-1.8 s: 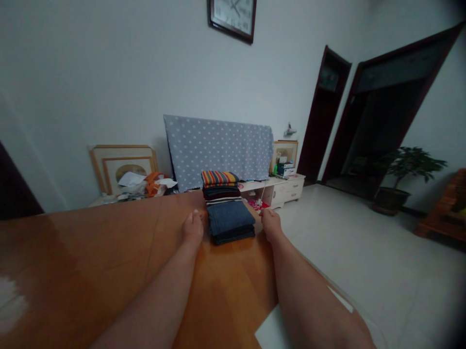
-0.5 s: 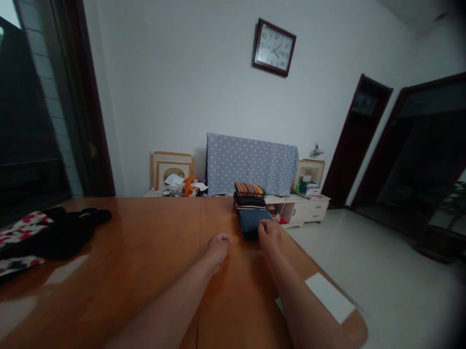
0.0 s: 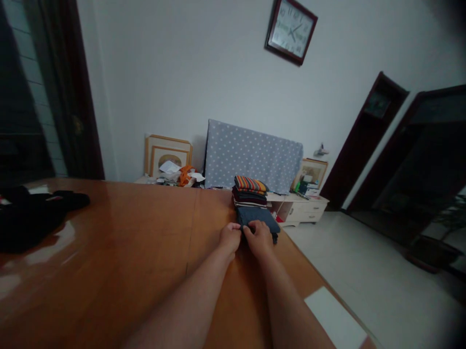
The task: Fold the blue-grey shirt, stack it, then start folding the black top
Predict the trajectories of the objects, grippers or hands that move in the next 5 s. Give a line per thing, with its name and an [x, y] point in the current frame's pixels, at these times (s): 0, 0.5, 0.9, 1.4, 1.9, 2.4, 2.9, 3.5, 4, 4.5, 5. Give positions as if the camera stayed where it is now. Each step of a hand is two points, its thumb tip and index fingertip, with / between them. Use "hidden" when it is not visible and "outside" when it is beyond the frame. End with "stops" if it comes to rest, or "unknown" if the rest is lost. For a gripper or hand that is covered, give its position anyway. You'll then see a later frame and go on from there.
left hand: [243, 231]/[242, 227] [243, 230]/[243, 227] [243, 228]/[246, 223] [244, 231]/[245, 225] [244, 229]/[246, 226] [243, 229]/[244, 225] [248, 228]/[252, 225] [243, 231]/[248, 230] [239, 225]/[243, 216] [241, 225]/[238, 216] [243, 225]/[238, 215]

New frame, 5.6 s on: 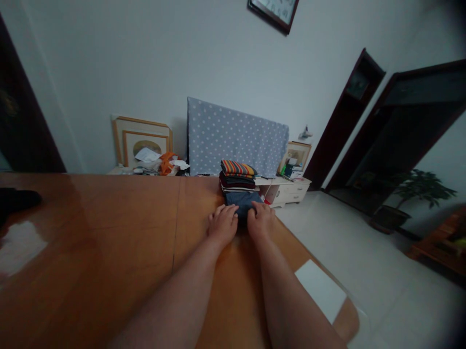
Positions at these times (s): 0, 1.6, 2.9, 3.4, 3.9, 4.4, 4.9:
left hand: [235, 217]/[239, 207] [241, 222]/[239, 206] [224, 206]/[218, 202] [216, 207]/[215, 206] [193, 260]/[194, 250] unknown

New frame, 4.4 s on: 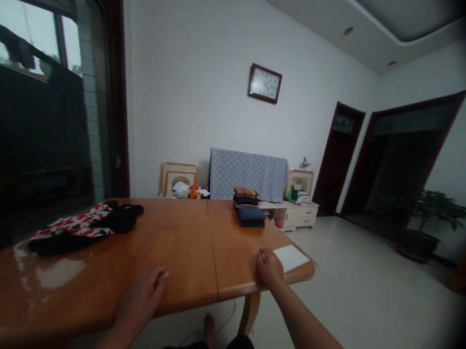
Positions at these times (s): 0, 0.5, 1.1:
left hand: [169, 274]/[169, 271] [152, 304]/[154, 293] [150, 303]/[155, 294]
right hand: [261, 253]/[258, 252] [218, 291]/[217, 276] [218, 293]/[217, 276]

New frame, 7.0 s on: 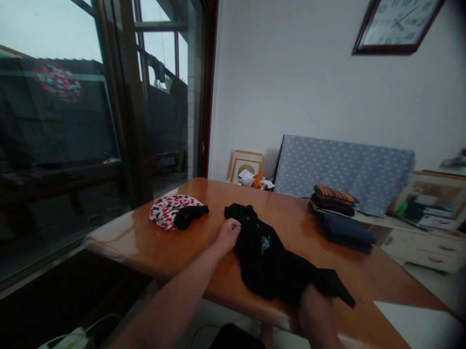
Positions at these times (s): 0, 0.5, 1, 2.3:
black top with floral print: [273, 262] [258, 252] stops
left hand: [238, 228]/[240, 227] [202, 215]/[201, 213] [240, 248]/[243, 246] [206, 219]/[206, 219]

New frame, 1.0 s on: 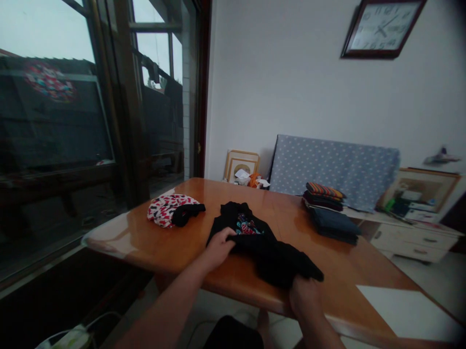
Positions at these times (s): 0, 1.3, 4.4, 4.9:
black top with floral print: [256, 244] [254, 245] [292, 275] [290, 277]
left hand: [235, 241]/[238, 239] [203, 216]/[203, 215] [230, 234]/[229, 230] [227, 236]/[232, 226]
right hand: [299, 263]/[297, 254] [280, 261]/[275, 253] unknown

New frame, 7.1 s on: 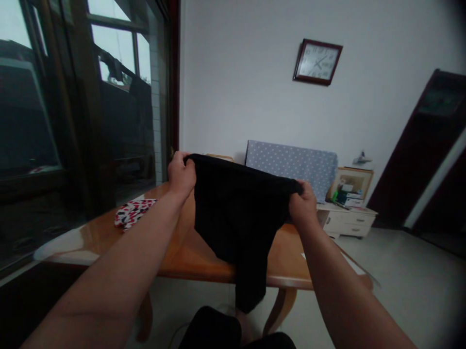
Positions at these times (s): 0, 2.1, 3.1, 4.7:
black top with floral print: [240, 208] [225, 214] [222, 228] [224, 227]
left hand: [190, 161]/[191, 156] [202, 228]/[195, 232] [168, 230]/[167, 229] unknown
right hand: [290, 190]/[291, 182] [265, 244]/[267, 244] [290, 247]/[292, 250] [281, 227]/[281, 227]

